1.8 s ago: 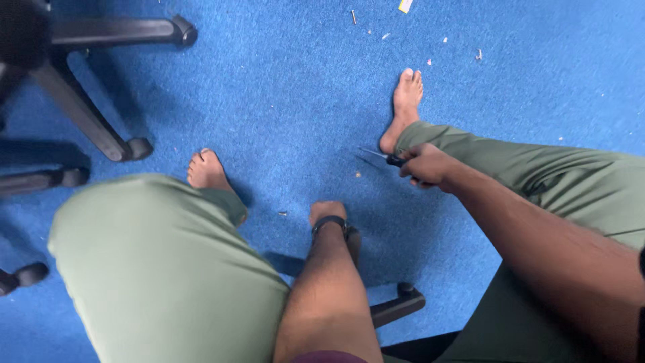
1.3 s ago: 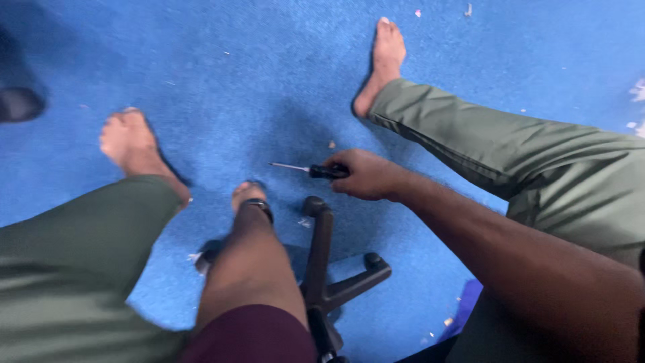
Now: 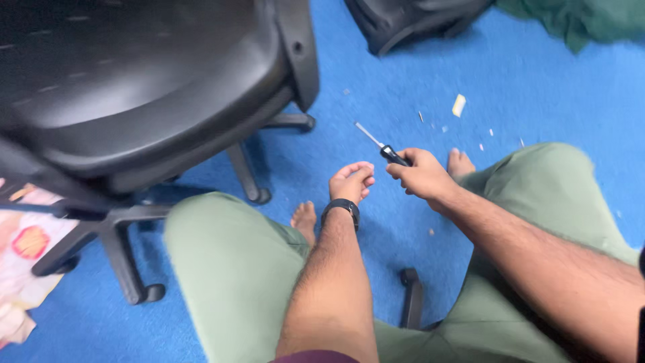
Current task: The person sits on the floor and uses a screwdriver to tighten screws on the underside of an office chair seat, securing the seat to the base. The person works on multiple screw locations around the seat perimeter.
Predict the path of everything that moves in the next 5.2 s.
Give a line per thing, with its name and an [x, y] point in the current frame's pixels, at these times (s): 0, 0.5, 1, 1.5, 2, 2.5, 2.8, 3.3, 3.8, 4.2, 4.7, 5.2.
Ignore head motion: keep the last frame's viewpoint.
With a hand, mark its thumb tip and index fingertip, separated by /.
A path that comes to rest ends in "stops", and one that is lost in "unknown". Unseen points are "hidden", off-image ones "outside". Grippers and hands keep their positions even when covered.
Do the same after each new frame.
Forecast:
black-handled screwdriver: [387, 152] [357, 186] [390, 276] [374, 261] [313, 123] outside [225, 16] [189, 16] [161, 10] outside [143, 17] outside
small metal screw: hidden hidden hidden [351, 310] [279, 194] [149, 128] [158, 152] [133, 152] [136, 126] [144, 115] [122, 133] [86, 128]
black office chair with perforated backrest: [151, 86] [151, 86] [151, 86] [151, 86] outside outside outside outside outside outside outside outside
left hand: [370, 165]/[367, 164] [356, 197]/[356, 193] [368, 268]/[373, 245] [294, 253]/[294, 219] outside/[50, 170] [27, 218]/outside [69, 217]/[17, 195] [85, 169]/[56, 188] [52, 181]/[20, 176] [80, 183]/[38, 181] [28, 213]/[3, 213] [54, 195]/outside
right hand: [387, 169]/[390, 165] [366, 218]/[361, 201] [383, 327]/[388, 279] [361, 336]/[370, 265] [290, 218]/[315, 160] [172, 140]/[225, 53] [173, 154]/[218, 73] [153, 155]/[190, 89] [155, 123]/[183, 91] [160, 118]/[179, 78] [135, 130]/[162, 95] [101, 124]/[119, 78]

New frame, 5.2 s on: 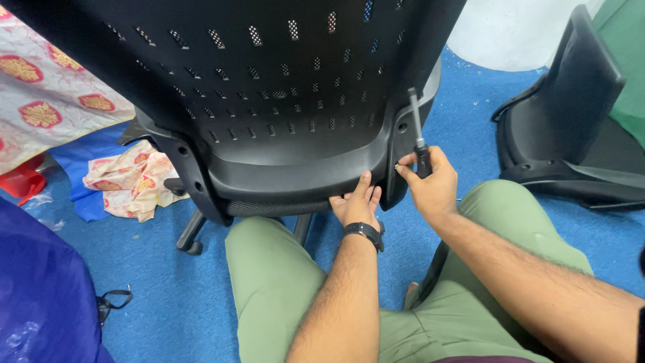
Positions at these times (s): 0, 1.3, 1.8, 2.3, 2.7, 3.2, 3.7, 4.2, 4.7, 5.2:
black-handled screwdriver: [421, 150] [420, 147] [416, 149] [412, 148] [400, 158] [413, 154] [411, 154] [436, 163] [430, 164] [422, 168]
small metal screw: [397, 166] [391, 165] [390, 168] [389, 166] [389, 165] [389, 167] [388, 168] [388, 168] [391, 167] [385, 159]
right hand: [400, 167]/[411, 161] [397, 170]/[409, 164] [398, 171]/[411, 168] [397, 168]/[406, 163] [396, 171]/[406, 162] [397, 170]/[407, 163] [397, 172]/[407, 166] [404, 169]/[424, 172] [401, 170]/[418, 172] [400, 165]/[407, 178]

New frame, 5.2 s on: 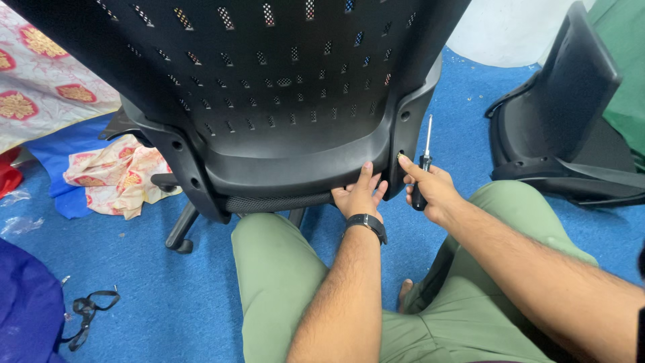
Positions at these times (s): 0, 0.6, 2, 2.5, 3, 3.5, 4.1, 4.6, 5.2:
black-handled screwdriver: [425, 161] [427, 163] [442, 189] [438, 180] [443, 172] stops
small metal screw: [400, 155] [418, 140] [418, 140] [418, 140] [418, 140] hidden hidden hidden hidden
black office chair with perforated backrest: [287, 115] [288, 112] [299, 106] [298, 109] [300, 108] [308, 100] [312, 95] stops
left hand: [370, 164]/[348, 164] [371, 163]/[349, 163] [387, 152]/[365, 157] [385, 152]/[367, 158] [388, 151]/[371, 152] [389, 150]/[372, 150] [392, 152]/[379, 150] stops
right hand: [403, 159]/[410, 172] [405, 163]/[412, 174] [441, 201]/[436, 201] [449, 180]/[443, 185] [446, 179]/[454, 179] [436, 195]/[443, 188] [450, 173]/[440, 182] [442, 188]/[446, 181] [442, 180]/[449, 178]

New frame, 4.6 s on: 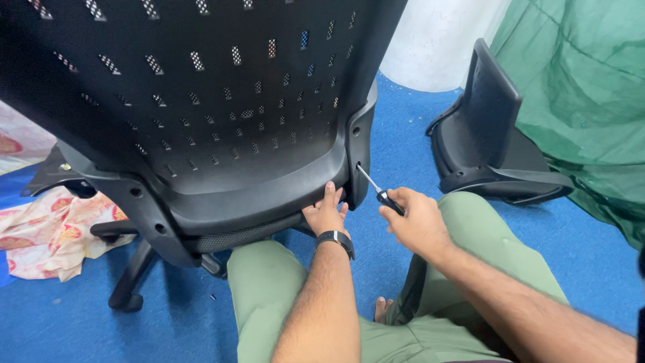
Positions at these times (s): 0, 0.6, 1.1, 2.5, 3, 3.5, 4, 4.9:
black-handled screwdriver: [383, 197] [379, 195] [378, 199] [383, 191] [380, 193] [381, 193] [381, 190] [377, 185]
left hand: [332, 183]/[320, 184] [331, 184]/[317, 186] [331, 183]/[316, 185] [331, 184]/[316, 189] [329, 183]/[314, 190] [329, 185]/[316, 189] [330, 183]/[315, 188] [313, 173]/[314, 182]
right hand: [381, 210]/[383, 202] [379, 202]/[385, 199] [376, 218]/[381, 203] [388, 205]/[388, 194] [384, 209]/[388, 189] [389, 197]/[384, 193] [386, 201]/[386, 188] [384, 201]/[386, 188]

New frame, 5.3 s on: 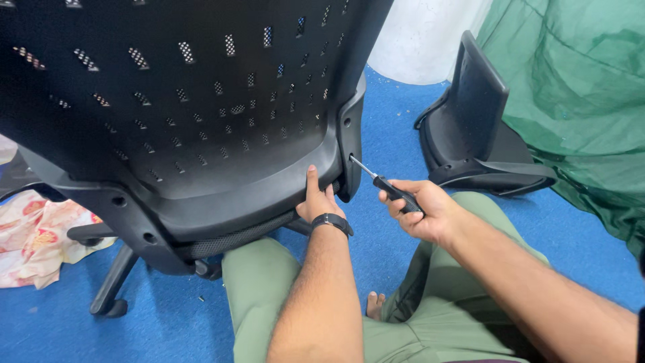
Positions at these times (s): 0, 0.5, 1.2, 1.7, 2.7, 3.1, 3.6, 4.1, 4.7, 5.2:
black office chair with perforated backrest: [235, 135] [237, 133] [238, 131] [239, 133] [244, 130] [244, 131] [242, 132] [245, 127] [245, 129] [242, 133]
right hand: [392, 181]/[389, 190] [384, 196]/[385, 183] [390, 198]/[391, 182] [393, 182]/[389, 191] [393, 192]/[391, 186] [390, 200]/[389, 184] [390, 184]/[387, 193] [385, 195]/[382, 183] [387, 198]/[387, 181] [392, 183]/[387, 186]

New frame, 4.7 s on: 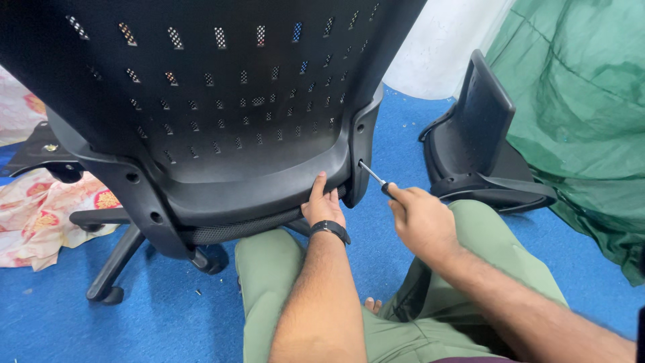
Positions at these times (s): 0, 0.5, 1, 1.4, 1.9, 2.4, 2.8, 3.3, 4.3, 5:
right hand: [393, 205]/[393, 187] [397, 190]/[392, 192] [395, 201]/[391, 191] [401, 186]/[391, 184] [391, 199]/[391, 186] [392, 203]/[394, 194] [392, 198]/[393, 193] [390, 206]/[390, 191] [392, 206]/[392, 186] [385, 204]/[385, 198]

